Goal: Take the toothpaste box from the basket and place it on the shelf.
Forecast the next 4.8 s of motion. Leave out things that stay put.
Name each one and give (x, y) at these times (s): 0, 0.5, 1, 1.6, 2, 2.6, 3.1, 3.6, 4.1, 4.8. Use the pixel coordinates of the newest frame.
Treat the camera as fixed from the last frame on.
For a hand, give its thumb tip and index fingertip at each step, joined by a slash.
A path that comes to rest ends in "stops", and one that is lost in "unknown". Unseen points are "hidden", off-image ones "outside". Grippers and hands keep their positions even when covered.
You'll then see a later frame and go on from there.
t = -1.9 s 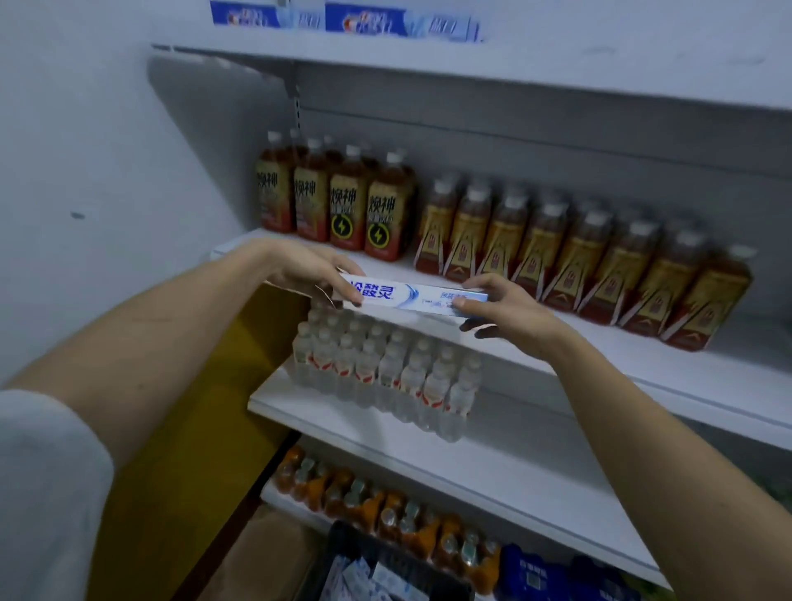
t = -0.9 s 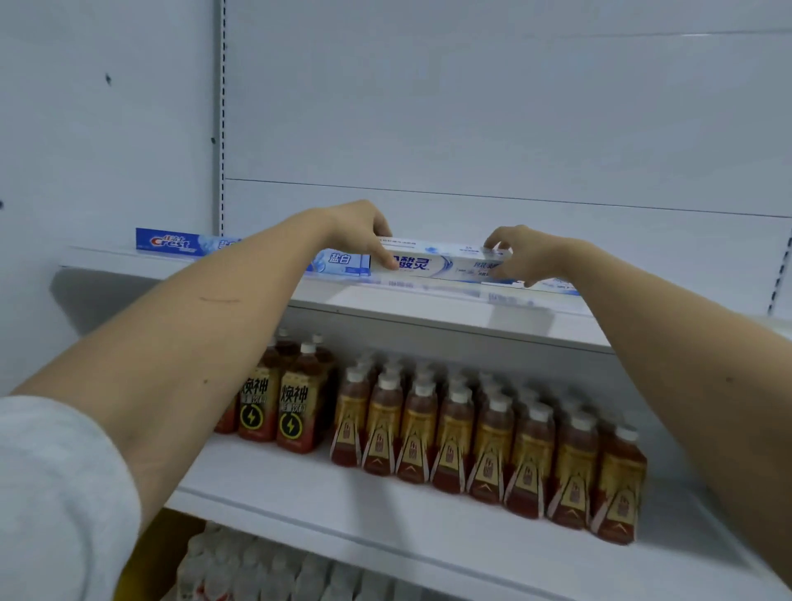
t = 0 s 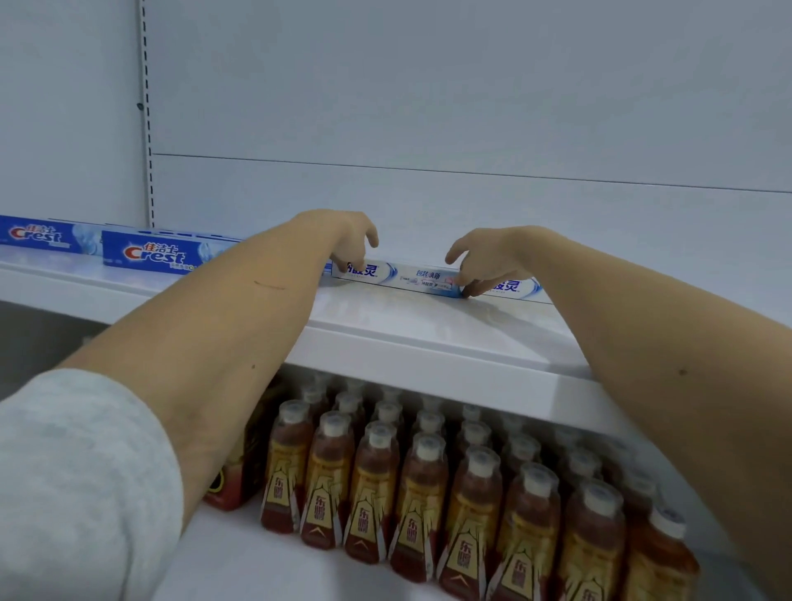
white and blue toothpaste box: (400, 276) (418, 274) stops
left hand: (361, 268)/(371, 247) (381, 210)/(369, 207) (270, 166)/(282, 205) outside/(82, 438) outside outside outside outside outside outside
right hand: (460, 277)/(451, 264) (462, 248)/(457, 241) (414, 170)/(405, 203) (184, 512)/(223, 438) outside outside outside outside outside outside

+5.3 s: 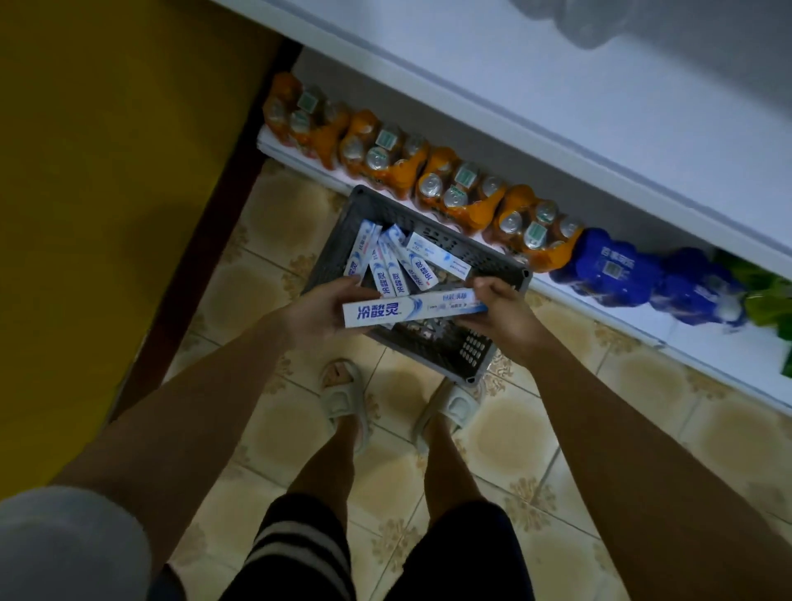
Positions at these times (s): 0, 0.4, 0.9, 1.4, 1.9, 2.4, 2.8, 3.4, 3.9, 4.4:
left hand: (362, 280)/(380, 302) (301, 289)/(327, 252) unknown
right hand: (477, 286)/(468, 294) (531, 304)/(508, 296) unknown

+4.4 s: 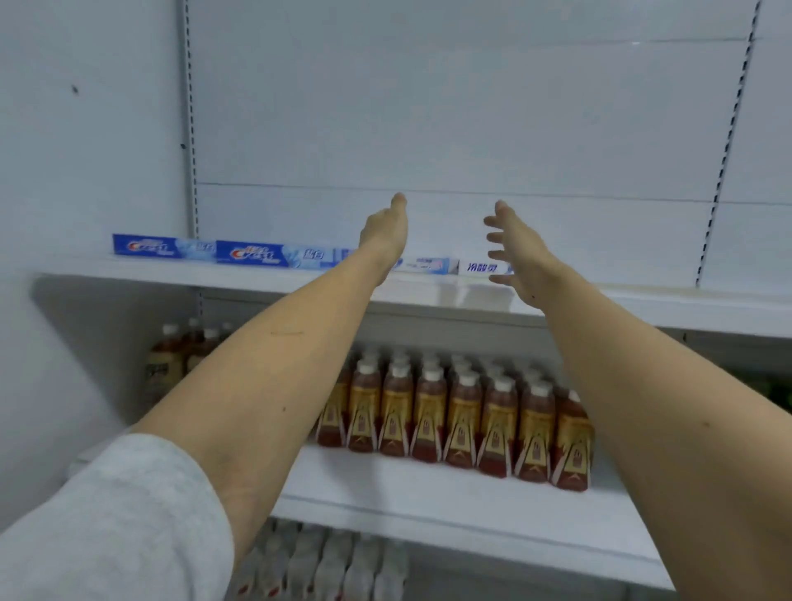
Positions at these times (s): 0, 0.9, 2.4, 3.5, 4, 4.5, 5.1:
left hand: (398, 197)/(411, 225) (281, 590)/(304, 584) unknown
right hand: (497, 205)/(480, 220) (409, 583)/(390, 579) outside outside outside outside outside

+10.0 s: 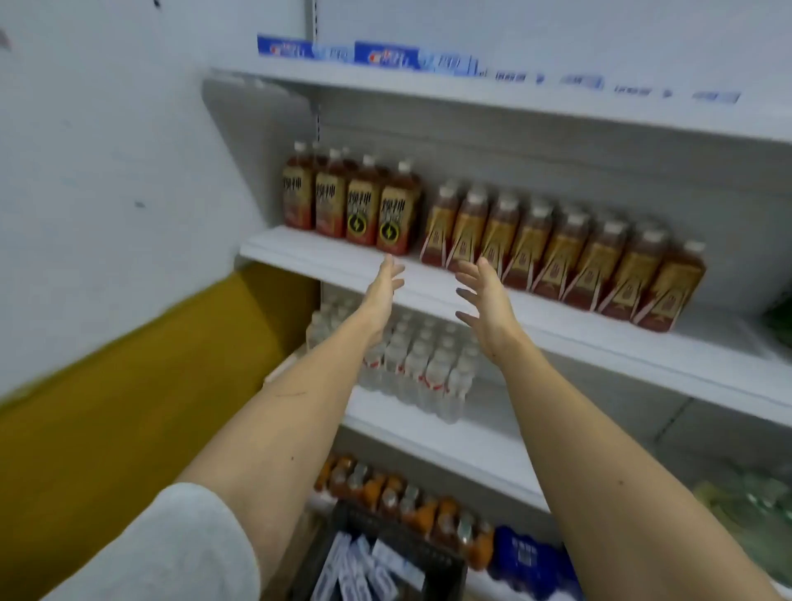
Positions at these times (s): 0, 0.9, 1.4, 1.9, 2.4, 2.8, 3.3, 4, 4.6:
pair of white and blue toothpaste boxes: (360, 573) (360, 573) (360, 573) (360, 573) (369, 580) (374, 581) (381, 551) (397, 447) (423, 372)
left hand: (388, 258)/(404, 268) (343, 499)/(346, 512) (361, 599)/outside outside outside outside (368, 578)/(375, 564) (401, 473)/(407, 435) (438, 387)/(446, 341)
right hand: (480, 261)/(457, 264) (392, 523)/(383, 532) (380, 599)/outside outside outside outside (385, 576)/(381, 558) (411, 437)/(412, 434) (447, 353)/(451, 349)

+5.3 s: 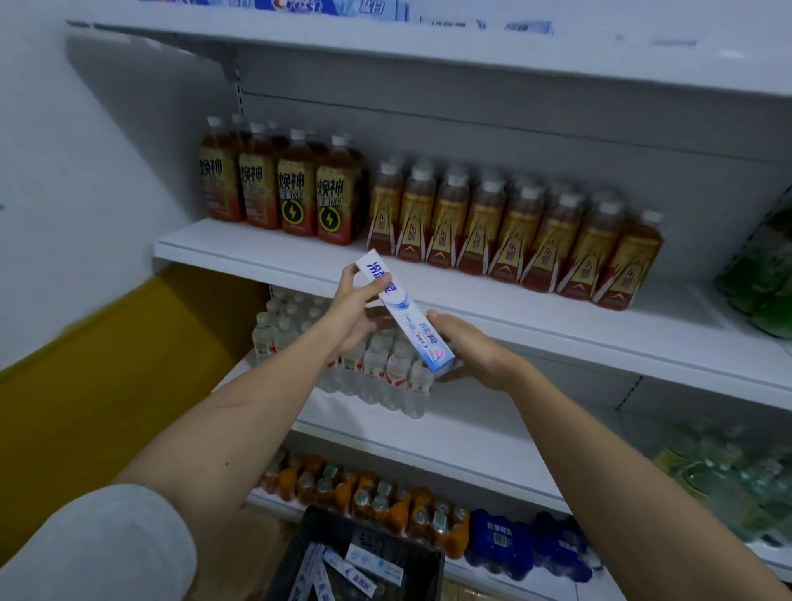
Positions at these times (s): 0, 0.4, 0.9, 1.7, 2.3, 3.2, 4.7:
pair of white and blue toothpaste boxes: (406, 312) (408, 274) (447, 133) outside (635, 47) (650, 37) hidden
left hand: (390, 281)/(377, 271) (361, 225)/(370, 225) (367, 133)/(388, 101) (592, 7)/outside (598, 52)/(584, 28) outside (285, 390)/(300, 398)
right hand: (427, 314)/(418, 325) (437, 314)/(440, 276) (523, 148)/(528, 127) (743, 3)/outside (691, 54)/(685, 31) outside (343, 377)/(340, 379)

